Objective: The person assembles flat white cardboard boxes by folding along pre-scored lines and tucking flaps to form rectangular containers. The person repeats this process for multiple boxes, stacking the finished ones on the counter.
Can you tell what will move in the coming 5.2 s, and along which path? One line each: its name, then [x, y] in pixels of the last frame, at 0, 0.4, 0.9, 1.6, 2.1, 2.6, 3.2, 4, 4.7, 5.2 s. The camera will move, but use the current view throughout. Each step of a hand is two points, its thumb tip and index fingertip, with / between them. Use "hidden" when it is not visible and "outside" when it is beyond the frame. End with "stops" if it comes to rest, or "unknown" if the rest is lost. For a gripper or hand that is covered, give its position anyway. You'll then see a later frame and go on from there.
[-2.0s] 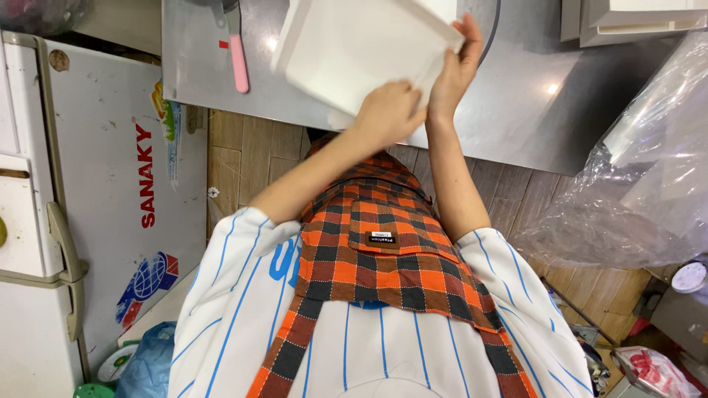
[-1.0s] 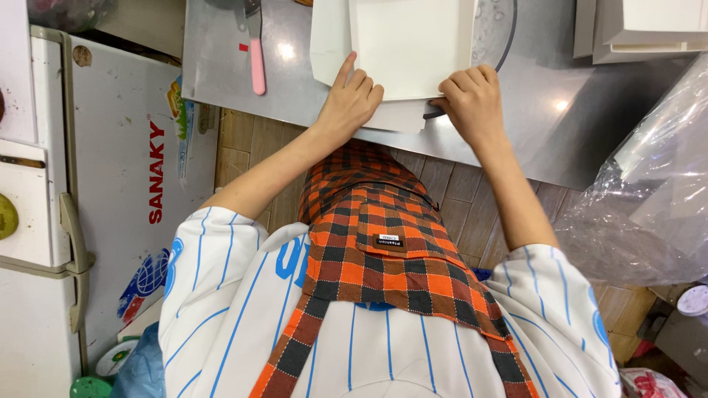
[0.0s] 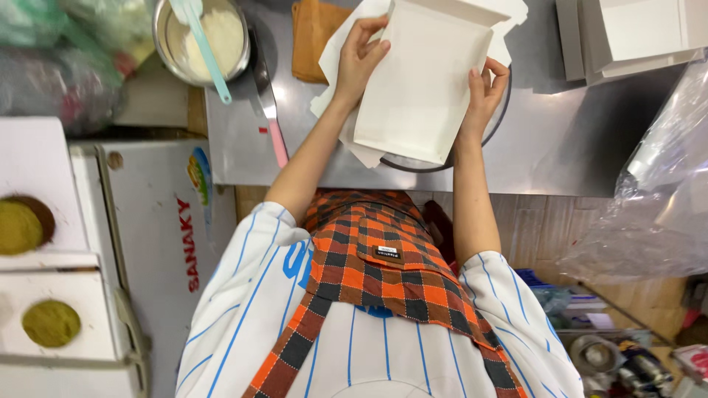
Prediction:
white folded cardboard box: [426, 80] [419, 103] [425, 191] [447, 186] [450, 184] [438, 181] [436, 180] [425, 173] [454, 125] [445, 117]
left hand: [387, 46]/[384, 29] [383, 49]/[385, 42] [384, 147]/[393, 139] [403, 154]/[407, 151] [408, 150]/[413, 138] [457, 154]/[454, 128] [477, 147]/[462, 122] [465, 132]/[454, 116] [458, 81]/[441, 75] [440, 67]/[421, 63]
right hand: [472, 72]/[484, 63] [478, 85]/[481, 75] [471, 147]/[474, 146] [498, 136]/[497, 132] [488, 156]/[482, 126] [477, 152]/[472, 123] [497, 190]/[470, 163] [472, 164]/[448, 151] [475, 84]/[455, 73] [459, 76]/[437, 65]

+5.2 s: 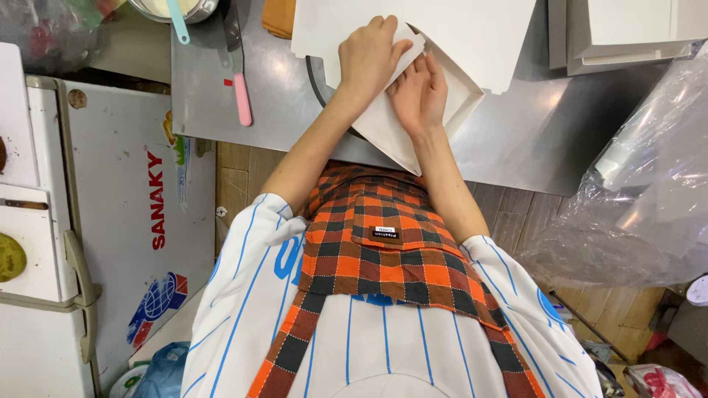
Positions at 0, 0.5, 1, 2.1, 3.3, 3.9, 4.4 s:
white folded cardboard box: [412, 97] [398, 102] [400, 99] [444, 67] [400, 65] [416, 52] [393, 47]
left hand: [410, 40]/[390, 33] [392, 37]/[386, 38] [395, 29]/[390, 30] [404, 133]/[406, 118] [423, 120]/[429, 112] [409, 111]/[414, 108] [412, 116]/[408, 94]
right hand: [429, 53]/[408, 38] [433, 98]/[440, 70] [443, 106]/[462, 84] [515, 72]/[523, 31] [473, 67]/[460, 36] [471, 48]/[471, 22] [418, 102]/[426, 80]

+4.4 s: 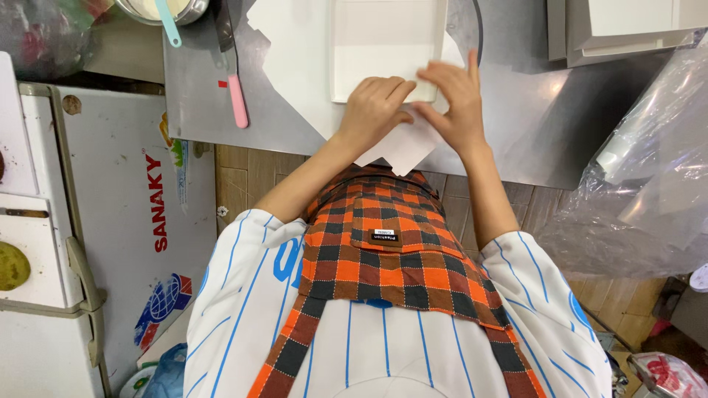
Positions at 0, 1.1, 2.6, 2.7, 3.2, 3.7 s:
white folded cardboard box: [387, 46] [615, 40] [632, 3] stops
flat white cardboard box blank: [354, 66] [381, 83] [385, 48] [379, 53] [387, 30] [382, 33]
round dark-rimmed cake turntable: [398, 39] [394, 51] [381, 49] [380, 49] [387, 54] [390, 67]
left hand: [409, 114]/[405, 92] [354, 173]/[371, 113] [391, 101]/[372, 62] [394, 110]/[383, 74] [389, 113]/[388, 81] [388, 54]/[384, 6]
right hand: [415, 100]/[423, 77] [627, 50]/[643, 23] [408, 81]/[428, 13] [425, 61]/outside [418, 107]/[418, 68] [414, 46]/[412, 10]

